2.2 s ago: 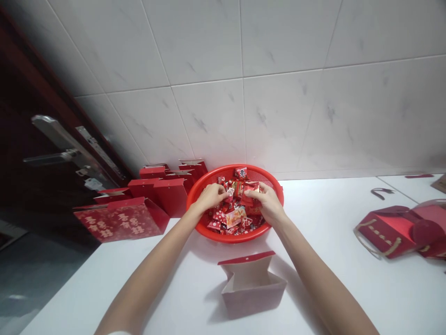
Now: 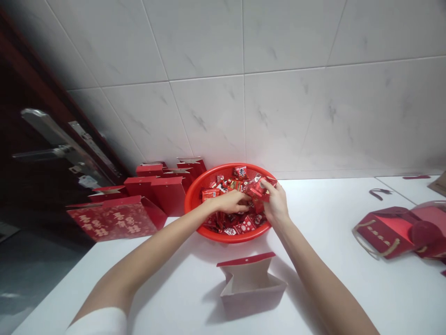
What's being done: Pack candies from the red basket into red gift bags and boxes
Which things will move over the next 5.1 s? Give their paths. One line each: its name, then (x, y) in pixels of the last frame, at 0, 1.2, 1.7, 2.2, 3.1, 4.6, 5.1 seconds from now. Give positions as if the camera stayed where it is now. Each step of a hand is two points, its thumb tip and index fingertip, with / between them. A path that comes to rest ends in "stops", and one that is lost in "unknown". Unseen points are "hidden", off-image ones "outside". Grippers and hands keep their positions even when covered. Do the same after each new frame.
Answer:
left hand: (248, 209)/(251, 210) (256, 197)/(249, 198) (260, 209)/(259, 202) (265, 213)/(265, 200) (239, 197)/(242, 182) (237, 214)/(246, 215) (231, 217)/(238, 204)

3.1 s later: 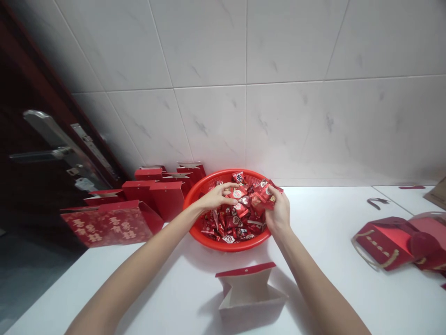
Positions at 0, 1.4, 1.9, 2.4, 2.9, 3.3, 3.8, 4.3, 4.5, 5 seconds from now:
handful of red wrapped candies: (262, 195) (253, 197) stops
left hand: (238, 204)/(241, 189) (236, 221)/(246, 223) (229, 224)/(238, 211) (230, 221)/(235, 214) (230, 221)/(228, 221) (228, 215)/(239, 218) (221, 241)/(232, 237) (226, 243)/(237, 237) (226, 242)/(234, 236) (239, 202)/(227, 204)
right hand: (267, 185)/(271, 188) (258, 187)/(262, 189) (258, 188)/(262, 188) stops

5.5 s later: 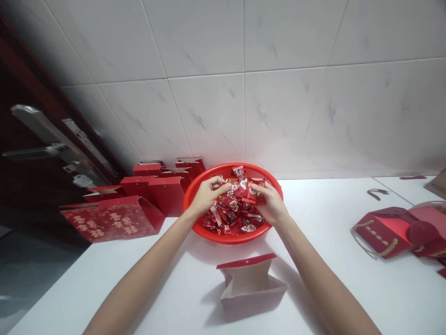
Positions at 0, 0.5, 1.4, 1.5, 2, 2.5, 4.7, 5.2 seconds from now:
handful of red wrapped candies: (249, 192) (279, 180) (257, 288) (254, 293) (248, 294) (250, 284) hidden hidden
left hand: (235, 184)/(224, 190) (220, 230)/(221, 237) (246, 308)/(244, 294) (245, 307)/(241, 297) (245, 311)/(244, 296) (246, 300)/(253, 269) (103, 245)/(107, 231) (135, 190)/(138, 203)
right hand: (249, 184)/(251, 182) (286, 182)/(283, 168) (268, 310)/(246, 319) (264, 310)/(242, 322) (259, 294)/(250, 312) (285, 289)/(262, 229) unknown

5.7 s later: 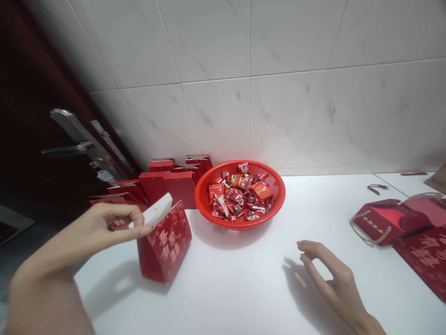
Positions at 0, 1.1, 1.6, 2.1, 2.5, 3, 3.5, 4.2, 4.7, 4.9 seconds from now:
red gift bag with gold print: (164, 240) (249, 262) stops
left hand: (152, 224)/(133, 236) (269, 204)/(272, 198) (237, 195)/(235, 194) (220, 193)/(220, 192) (232, 182)/(231, 179) (234, 197)/(247, 188) (232, 202)/(241, 190) (227, 200)/(222, 191) (236, 172)/(230, 172) (233, 175)/(230, 174)
right hand: (306, 256)/(300, 250) (282, 211)/(274, 208) (276, 182)/(268, 178) (255, 200)/(244, 181) (250, 216)/(236, 210) (247, 216)/(234, 209) (247, 210)/(242, 209) (256, 191)/(254, 187) (250, 185)/(248, 171) (254, 182)/(250, 172)

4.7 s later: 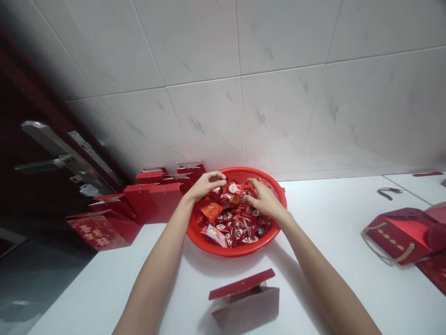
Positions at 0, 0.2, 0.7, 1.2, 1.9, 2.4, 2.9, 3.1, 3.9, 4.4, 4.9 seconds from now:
red and white wrapped candy: hidden hidden hidden hidden hidden hidden hidden hidden (242, 235) (244, 232) (244, 191)
left hand: (230, 183)/(225, 181) (227, 187)/(224, 185) (220, 246)/(229, 205) (237, 204)/(241, 192) (237, 222)/(242, 214) (241, 226)/(247, 209) (238, 209)/(237, 205) (237, 201)/(233, 198) (224, 189)/(221, 191) (226, 186)/(222, 191) (233, 179)/(228, 186)
right hand: (247, 195)/(245, 180) (251, 192)/(247, 180) (246, 201)/(244, 196) (247, 229)/(244, 224) (259, 192)/(257, 193) (258, 182)/(260, 188) (255, 189)/(255, 190) (255, 191)/(254, 192) (254, 241)/(244, 235) (251, 239)/(250, 232) (242, 194)/(244, 194)

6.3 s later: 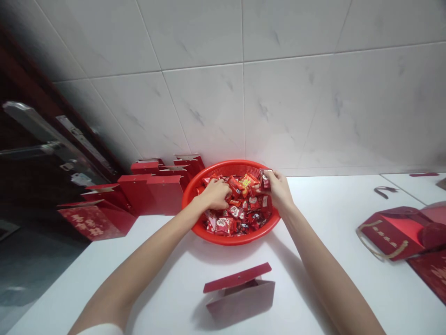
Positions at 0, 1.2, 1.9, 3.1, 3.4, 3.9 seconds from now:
left hand: (224, 204)/(224, 203) (224, 200)/(230, 193) (222, 173)/(226, 168) (228, 183)/(231, 184) (219, 203)/(234, 200) (238, 190)/(238, 186)

